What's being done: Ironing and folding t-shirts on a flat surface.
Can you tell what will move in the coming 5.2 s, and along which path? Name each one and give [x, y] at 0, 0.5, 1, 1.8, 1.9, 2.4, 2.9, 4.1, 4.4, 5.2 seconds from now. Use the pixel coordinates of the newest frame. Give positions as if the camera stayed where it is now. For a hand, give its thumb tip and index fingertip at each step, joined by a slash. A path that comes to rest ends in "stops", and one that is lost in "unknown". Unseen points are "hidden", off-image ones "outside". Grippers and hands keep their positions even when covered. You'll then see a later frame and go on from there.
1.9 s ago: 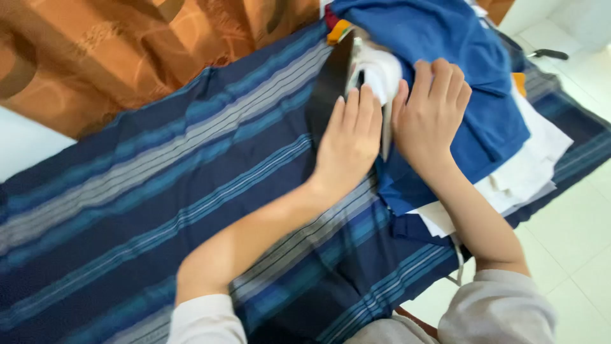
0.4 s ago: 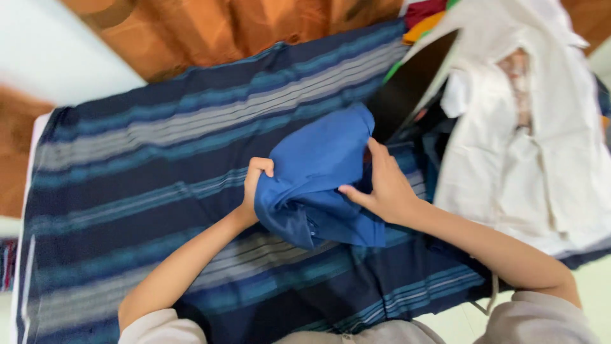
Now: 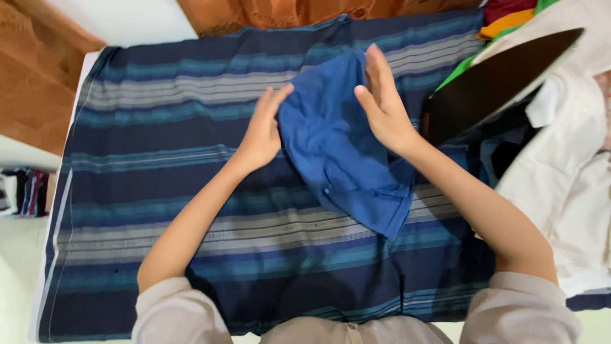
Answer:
blue printed t-shirt: [342, 143] [336, 143] [328, 140] [329, 143] [329, 142] [343, 188] [347, 182] [310, 157] [311, 159] [308, 193]
left hand: [279, 122]/[291, 92] [326, 211]/[336, 198] [308, 205]/[311, 196] [321, 210]/[329, 198] [311, 209]/[314, 198] [335, 205]/[336, 179] [342, 214]/[346, 179] [300, 199]/[290, 194] [319, 242]/[334, 229] [254, 271]/[268, 262]
right hand: [362, 98]/[366, 87] [356, 211]/[391, 184] [368, 189]/[380, 184] [362, 174]/[377, 171] [364, 178]/[366, 159] [361, 183]/[382, 182] [378, 150]/[397, 153] [324, 174]/[348, 160] [365, 182]/[344, 168] [414, 280]/[392, 261]

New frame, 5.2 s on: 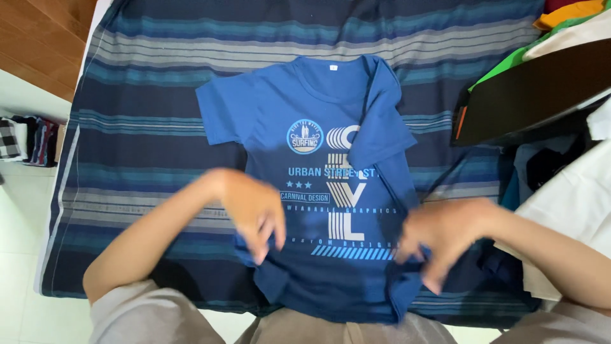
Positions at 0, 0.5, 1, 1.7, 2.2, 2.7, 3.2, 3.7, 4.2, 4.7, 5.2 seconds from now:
blue printed t-shirt: [325, 182] [326, 180] [337, 151] [338, 158] [343, 167] [340, 163] [342, 151] [350, 155] [354, 166] stops
clothes iron: [533, 97] [533, 97] [533, 97] [533, 97] [533, 97] [533, 97] [533, 97] [533, 97] [533, 97] [533, 97] [540, 83]
left hand: [261, 255]/[275, 247] [275, 86]/[276, 57] [263, 59]/[258, 49] [310, 187]/[306, 176] [307, 191]/[298, 181] [259, 82]/[255, 60] [268, 39]/[263, 26] [321, 128]/[303, 93] [354, 136]/[332, 96] [380, 155]/[385, 126] [377, 155]/[383, 125]
right hand: [425, 284]/[403, 261] [391, 125]/[402, 110] [439, 24]/[460, 25] [417, 260]/[383, 221] [445, 296]/[432, 287] [378, 62]/[388, 37] [423, 38]/[444, 20] [349, 124]/[373, 88] [478, 102]/[489, 122] [589, 114]/outside [591, 78]/[599, 78]

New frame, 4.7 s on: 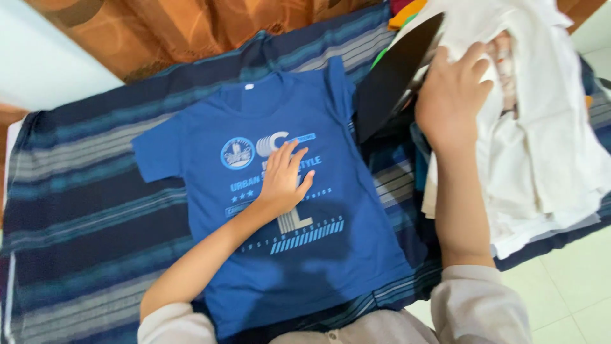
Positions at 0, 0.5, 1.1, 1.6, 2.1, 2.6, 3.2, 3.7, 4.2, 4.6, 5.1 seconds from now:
clothes iron: [398, 84] [391, 78] [381, 83] [356, 101] [333, 104] [295, 176] [284, 139] [294, 147] [280, 132] [264, 145] [266, 144]
left hand: [311, 173]/[305, 149] [308, 175]/[301, 149] [288, 159]/[267, 136] [246, 147]/[235, 132] [297, 216]/[290, 190] [333, 266]/[339, 231] [334, 271]/[338, 236] [331, 260]/[323, 221] stops
right hand: [436, 87]/[447, 66] [425, 62]/[430, 60] [398, 82]/[393, 64] [366, 100]/[362, 78] [344, 102]/[348, 92] [290, 186]/[284, 169] [271, 140]/[273, 124] [289, 132]/[295, 122] [271, 112]/[277, 110] [251, 129]/[251, 122] [259, 131]/[258, 122]

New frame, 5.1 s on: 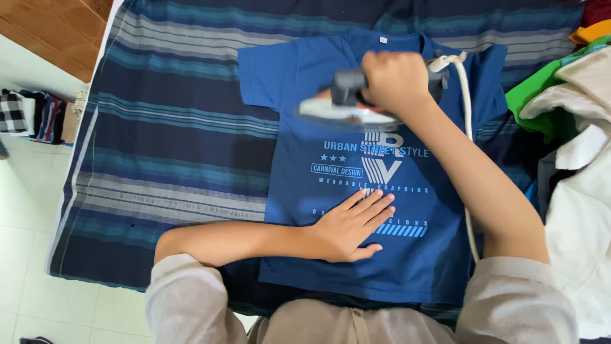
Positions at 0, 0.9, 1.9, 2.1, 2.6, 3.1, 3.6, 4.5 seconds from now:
clothes iron: [366, 100] [362, 75] [414, 74] [421, 85] [421, 90] [414, 67] [415, 68] [398, 123]
left hand: [377, 250]/[390, 209] [377, 251]/[390, 211] [375, 251]/[389, 210] [375, 250]/[388, 210] [375, 249]/[388, 209] [374, 249]/[388, 209] [361, 204]/[368, 177] [316, 91]/[319, 60]
right hand: [368, 83]/[374, 73] [369, 48]/[374, 41] [422, 54]/[439, 44] [426, 65]/[439, 57] [424, 71]/[434, 61] [426, 42]/[435, 35] [420, 46]/[433, 38] [404, 109]/[408, 99]

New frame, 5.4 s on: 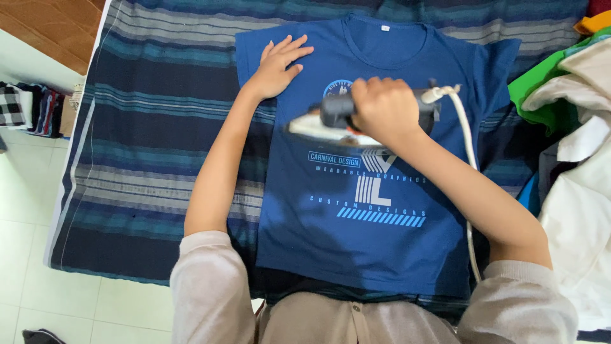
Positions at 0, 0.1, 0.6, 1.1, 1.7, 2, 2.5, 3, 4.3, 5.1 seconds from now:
clothes iron: [355, 122] [350, 133] [343, 128] [344, 118] [354, 127] [384, 152] [399, 173] [415, 121] [409, 139] [440, 60]
left hand: [301, 67]/[313, 49] [301, 69]/[312, 50] [298, 67]/[308, 51] [298, 67]/[309, 50] [299, 71]/[309, 44] [298, 71]/[309, 43] [298, 71]/[309, 44] [298, 70]/[309, 43] [296, 67]/[305, 38] [297, 67]/[306, 39]
right hand: [362, 103]/[367, 97] [354, 113]/[358, 106] [346, 103]/[350, 104] [351, 95]/[355, 98] [361, 110]/[366, 106] [389, 144]/[390, 131] [407, 167]/[414, 157] [432, 104]/[442, 98] [418, 126]/[428, 120] [462, 30]/[460, 35]

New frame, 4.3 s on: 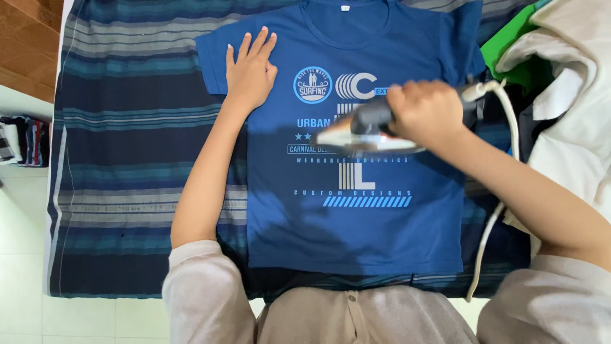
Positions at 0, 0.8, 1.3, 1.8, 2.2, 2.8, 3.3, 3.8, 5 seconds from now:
clothes iron: [387, 126] [412, 41] [374, 61] [363, 90] [353, 116] [316, 183] [316, 215] [370, 132] [398, 209]
left hand: [268, 66]/[273, 36] [270, 66]/[274, 36] [267, 65]/[264, 33] [261, 63]/[248, 32] [254, 60]/[255, 38] [259, 59]/[256, 41] [261, 59]/[257, 41] [261, 54]/[254, 44] [299, 141]/[280, 106]
right hand: [395, 112]/[403, 105] [430, 8]/[429, 14] [387, 34]/[391, 32] unknown

